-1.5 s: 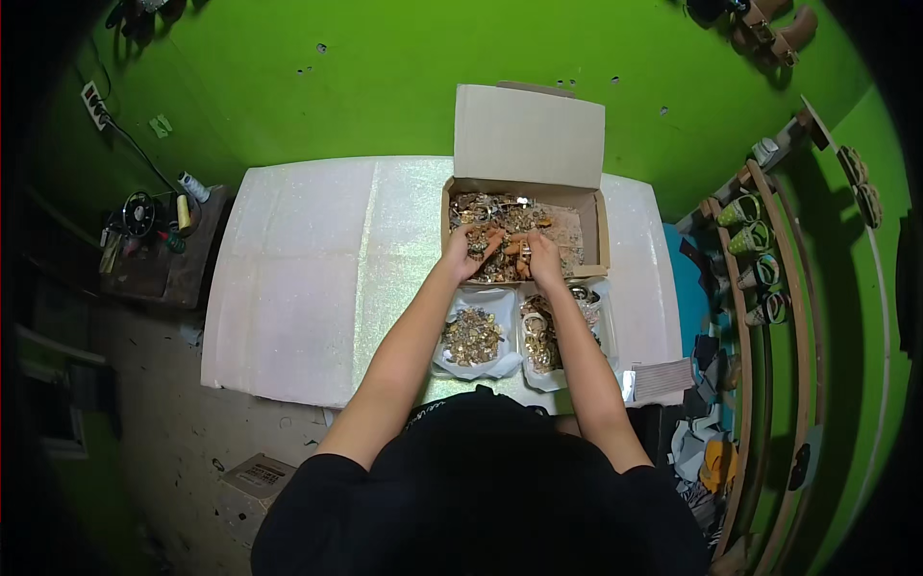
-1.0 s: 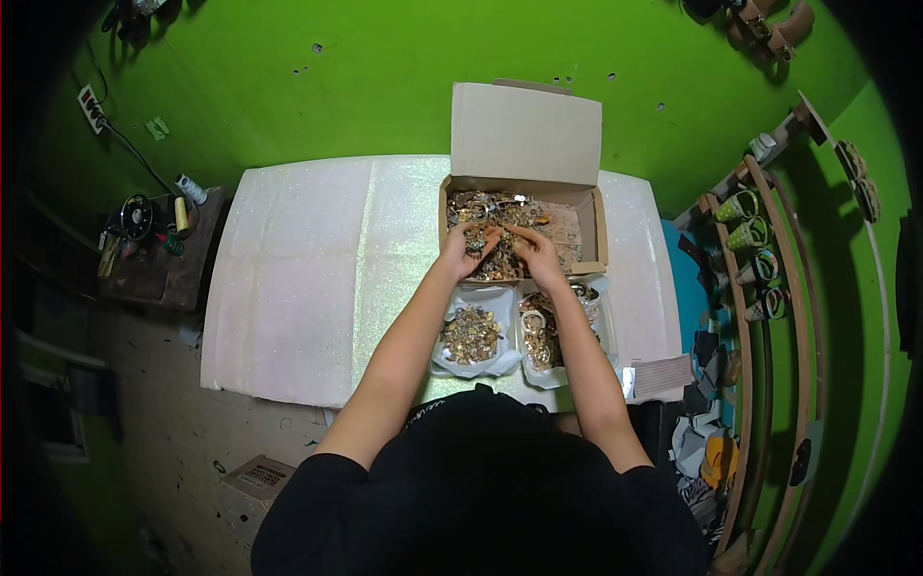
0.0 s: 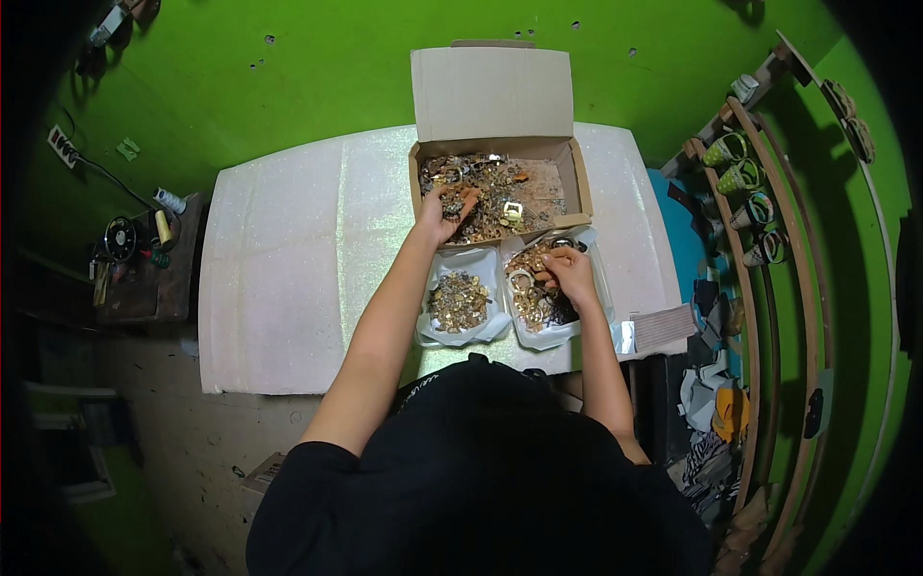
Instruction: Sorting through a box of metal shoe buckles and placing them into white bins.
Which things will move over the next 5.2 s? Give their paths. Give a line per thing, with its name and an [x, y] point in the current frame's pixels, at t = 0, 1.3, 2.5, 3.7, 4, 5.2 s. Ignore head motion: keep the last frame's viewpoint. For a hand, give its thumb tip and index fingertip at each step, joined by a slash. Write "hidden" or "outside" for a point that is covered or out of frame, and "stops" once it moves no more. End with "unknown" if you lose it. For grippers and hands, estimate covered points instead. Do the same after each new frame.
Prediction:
right hand: [545, 259]/[546, 257] [501, 207]/[506, 197] [495, 168]/[492, 181] [504, 184]/[497, 191] [501, 197]/[497, 168] [501, 212]/[498, 186]

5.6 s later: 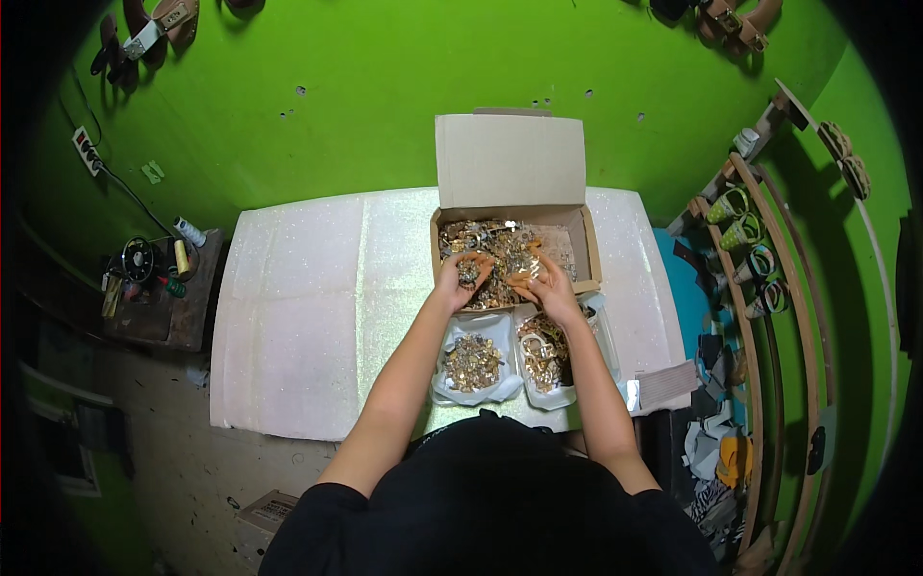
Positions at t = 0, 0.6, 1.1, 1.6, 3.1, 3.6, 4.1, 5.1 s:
small gold buckle: [532, 269] [547, 365] hidden hidden hidden hidden hidden hidden
right hand: [530, 282]/[531, 255] [546, 364]/[548, 363] [510, 293]/[514, 289] [478, 254]/[483, 251] [497, 247]/[485, 257] [481, 265]/[478, 256] [487, 254]/[481, 254] [486, 255]/[482, 254]

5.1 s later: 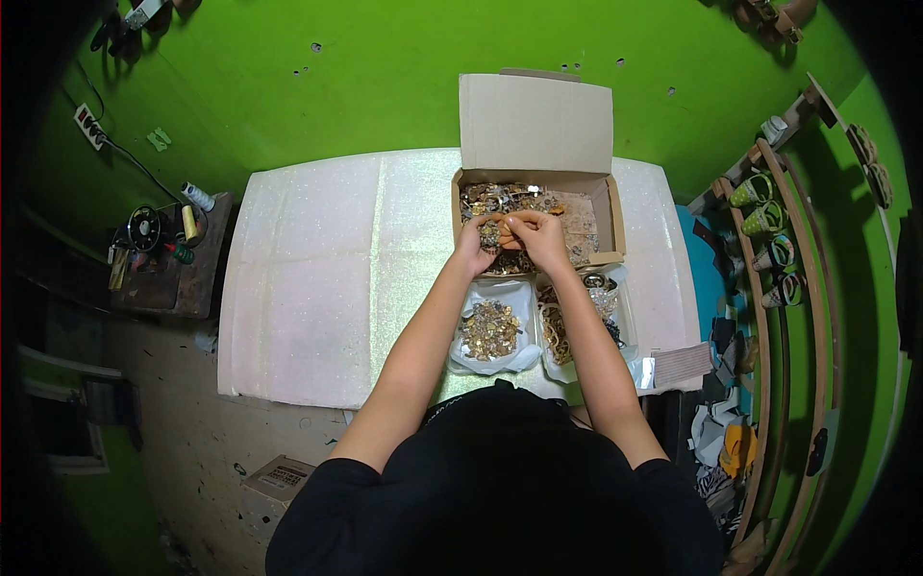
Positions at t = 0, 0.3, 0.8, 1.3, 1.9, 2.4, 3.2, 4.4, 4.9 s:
flat gold ornament: [508, 220] [509, 222] [507, 224] [505, 223] [511, 227] [516, 230] [522, 239] [526, 308] hidden
right hand: [508, 221]/[504, 219] [506, 226]/[506, 219] [506, 236]/[506, 219] [507, 238]/[504, 217] [511, 222]/[506, 220] [521, 216]/[510, 223] [524, 236]/[515, 234] [532, 310]/[527, 306] [528, 293]/[525, 289]

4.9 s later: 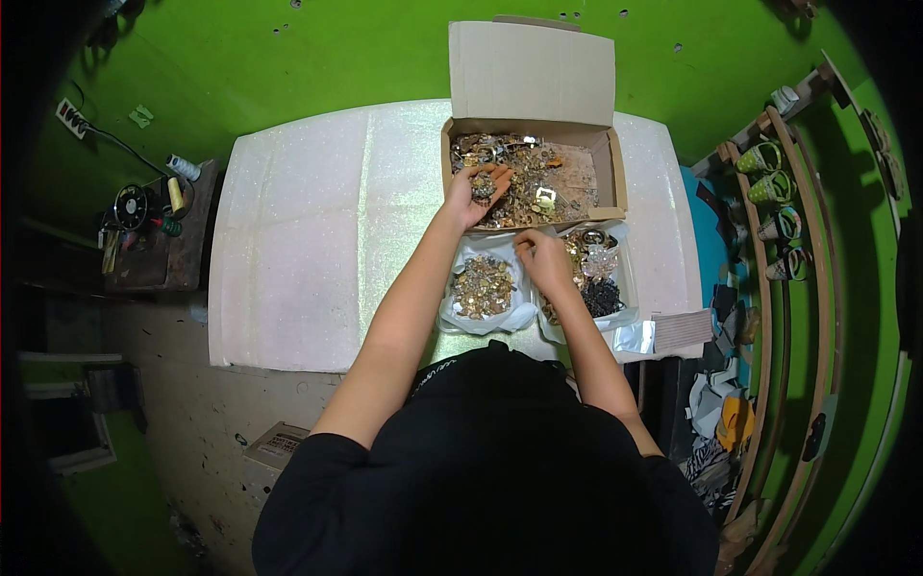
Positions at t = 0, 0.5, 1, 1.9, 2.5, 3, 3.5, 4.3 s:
right hand: [522, 248]/[519, 244] [533, 202]/[533, 198] [494, 185]/[494, 174] [506, 170]/[507, 171] [503, 200]/[503, 198] [500, 183]/[493, 168] [497, 181]/[503, 177] [508, 204]/[496, 206]

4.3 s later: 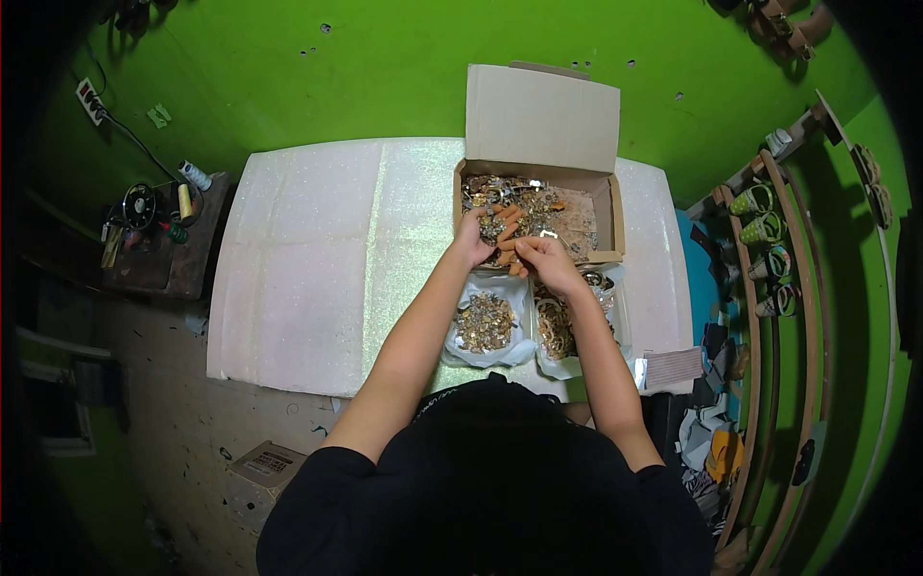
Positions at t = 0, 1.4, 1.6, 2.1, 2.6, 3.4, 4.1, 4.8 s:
short dark metal chain: hidden hidden hidden [491, 212] [492, 205] [504, 189] [616, 295] [594, 319]
right hand: [516, 245]/[504, 246] [500, 233]/[499, 226] [499, 221]/[500, 215] [506, 209]/[507, 202] [509, 196]/[508, 190] [523, 180]/[522, 175] [628, 283]/[627, 277] [603, 308]/[604, 303]

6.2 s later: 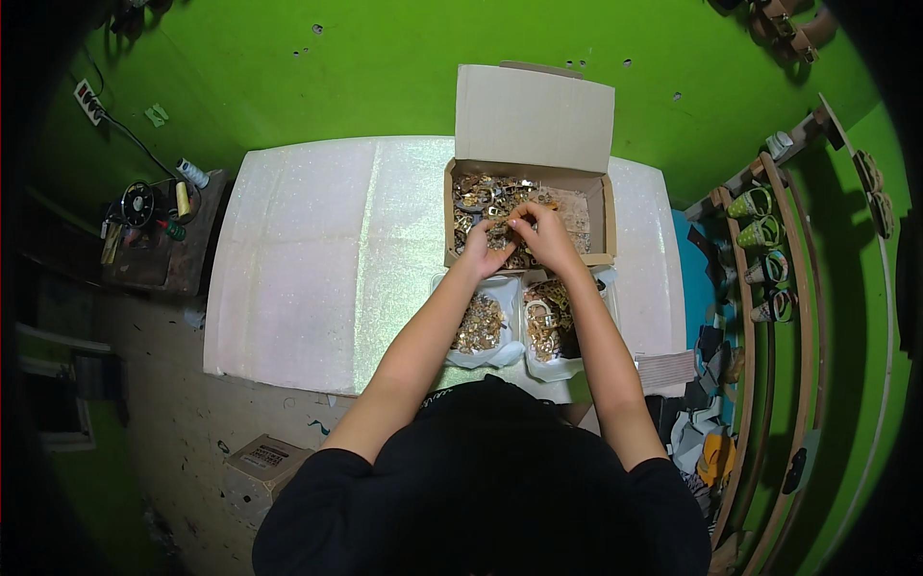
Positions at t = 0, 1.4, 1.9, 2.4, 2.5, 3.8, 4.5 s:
right hand: [516, 221]/[518, 218] [590, 331]/[588, 327] [539, 264]/[542, 256] [512, 234]/[514, 226] [516, 236]/[516, 228] [520, 228]/[522, 224] [519, 226]/[521, 223]

